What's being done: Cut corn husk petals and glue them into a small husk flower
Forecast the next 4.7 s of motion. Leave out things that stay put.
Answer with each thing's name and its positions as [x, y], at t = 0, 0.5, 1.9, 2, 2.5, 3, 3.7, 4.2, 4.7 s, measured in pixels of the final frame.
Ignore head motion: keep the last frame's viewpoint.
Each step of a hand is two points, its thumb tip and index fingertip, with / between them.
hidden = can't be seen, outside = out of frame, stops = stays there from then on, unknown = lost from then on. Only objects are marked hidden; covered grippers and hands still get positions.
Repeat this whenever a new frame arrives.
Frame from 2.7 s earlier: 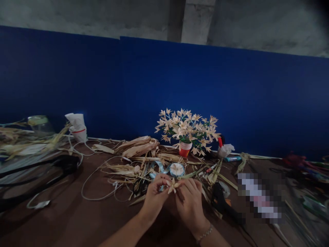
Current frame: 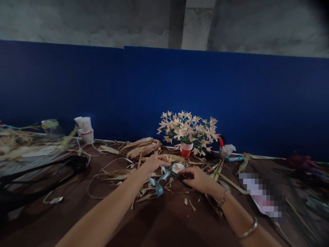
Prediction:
black-handled scissors: [181, 176] [180, 204] [182, 198] [180, 197] [183, 193] [183, 187] [172, 179] [182, 184] [164, 171]
left hand: [170, 165]/[169, 164] [179, 162]/[180, 161] [154, 160]/[152, 163] [141, 158]/[140, 161] unknown
right hand: [184, 182]/[177, 176] [182, 213]/[174, 201] [185, 203]/[181, 194] [185, 202]/[181, 194] [185, 198]/[181, 190] [187, 193]/[183, 183] [172, 180]/[170, 180] [180, 195]/[179, 186] [161, 169]/[160, 172]

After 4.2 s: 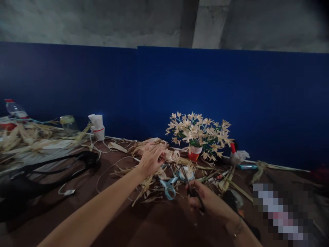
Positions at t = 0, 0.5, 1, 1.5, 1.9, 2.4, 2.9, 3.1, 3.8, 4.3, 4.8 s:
black-handled scissors: [191, 190] [172, 174] [170, 178] [170, 175] [167, 174] [168, 174] [169, 174] [172, 177] [173, 172] [169, 171] [179, 170]
pale tapered corn husk: hidden hidden hidden hidden hidden hidden hidden hidden [159, 155] [159, 154] [167, 160]
left hand: [162, 156]/[165, 153] [158, 163]/[162, 161] [154, 165]/[158, 166] [157, 166]/[160, 167] [157, 166]/[158, 168] [158, 168]/[160, 169] [157, 169]/[159, 170] [156, 165]/[158, 166] [160, 160]/[163, 158] [165, 163]/[161, 159] [157, 159]/[155, 156]
right hand: [189, 202]/[187, 191] [169, 171]/[168, 175] [165, 177]/[164, 177] [165, 174]/[167, 180] [162, 172]/[166, 178] [161, 172]/[166, 178] [162, 170]/[165, 177] [164, 173]/[166, 175] [166, 172]/[168, 168] [164, 173]/[165, 167] [174, 171]/[173, 165]

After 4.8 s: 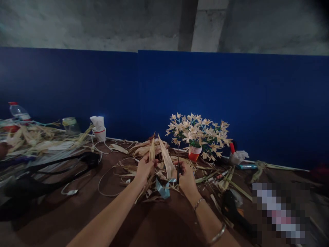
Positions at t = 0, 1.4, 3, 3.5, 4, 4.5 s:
black-handled scissors: [179, 170] [186, 171] [200, 191] [196, 183] [195, 188] [187, 192]
pale tapered corn husk: [167, 160] [166, 157] [180, 171] [180, 174] [174, 181] [162, 170]
narrow corn husk strip: [152, 150] hidden [151, 162] stops
left hand: [158, 159]/[156, 156] [170, 157]/[166, 157] [185, 171]/[181, 169] [181, 179]/[182, 175] [179, 182]/[180, 182] [165, 169]/[166, 168]
right hand: [174, 170]/[174, 165] [179, 170]/[181, 164] [192, 186]/[193, 189] [187, 183]/[187, 180] [186, 187]/[190, 182] [180, 195]/[180, 193]

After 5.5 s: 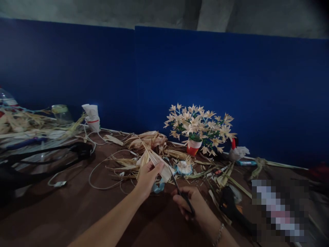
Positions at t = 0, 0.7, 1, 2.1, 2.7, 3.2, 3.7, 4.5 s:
black-handled scissors: [180, 191] [182, 194] [182, 196] [180, 200] [180, 198] [181, 198] [181, 196] [180, 195]
right hand: [173, 196]/[173, 197] [175, 202]/[177, 202] [176, 206]/[178, 207] [175, 210]/[176, 208] [175, 208]/[177, 208] [175, 206]/[178, 207] [174, 204]/[177, 204] [171, 201]/[175, 202]

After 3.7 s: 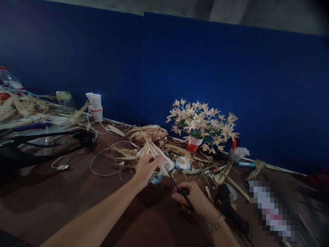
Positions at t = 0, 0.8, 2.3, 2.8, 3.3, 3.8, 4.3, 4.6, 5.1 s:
black-handled scissors: [178, 189] [177, 188] [185, 190] [186, 192] [185, 193] [184, 190] [178, 188] stops
pale tapered corn husk: [159, 155] [158, 156] [162, 160] [163, 161] [164, 163] [158, 156] [156, 156] [155, 155] [153, 155]
left hand: [164, 157]/[165, 158] [163, 158]/[164, 160] [167, 162]/[166, 163] [169, 165]/[167, 167] [171, 167]/[169, 170] [164, 157]/[164, 159] [164, 159]/[165, 160] [163, 159]/[164, 161] [157, 156]/[158, 159]
right hand: [171, 196]/[174, 196] [168, 193]/[171, 194] [181, 198]/[182, 199] [181, 200]/[181, 200] [181, 201]/[181, 201] [179, 197]/[181, 198] [172, 194]/[173, 195] [172, 193]/[173, 194] [170, 195]/[172, 189]

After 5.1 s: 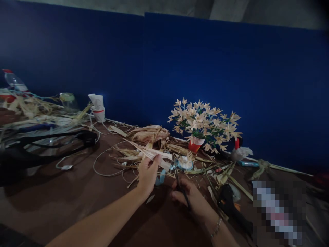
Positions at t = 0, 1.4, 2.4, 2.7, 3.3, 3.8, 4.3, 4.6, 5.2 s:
black-handled scissors: [179, 187] [193, 183] [180, 185] stops
pale tapered corn husk: [155, 155] [163, 157] [161, 154] stops
left hand: [159, 156]/[160, 159] [171, 162]/[171, 165] [168, 158]/[167, 161] [167, 158]/[167, 161] [167, 158]/[166, 161] [168, 158]/[167, 162] stops
right hand: [172, 195]/[174, 189] [182, 177]/[186, 175] [172, 188]/[173, 189] [173, 188]/[174, 189] [173, 188]/[174, 190] [172, 188]/[174, 190] [173, 190]/[176, 193] stops

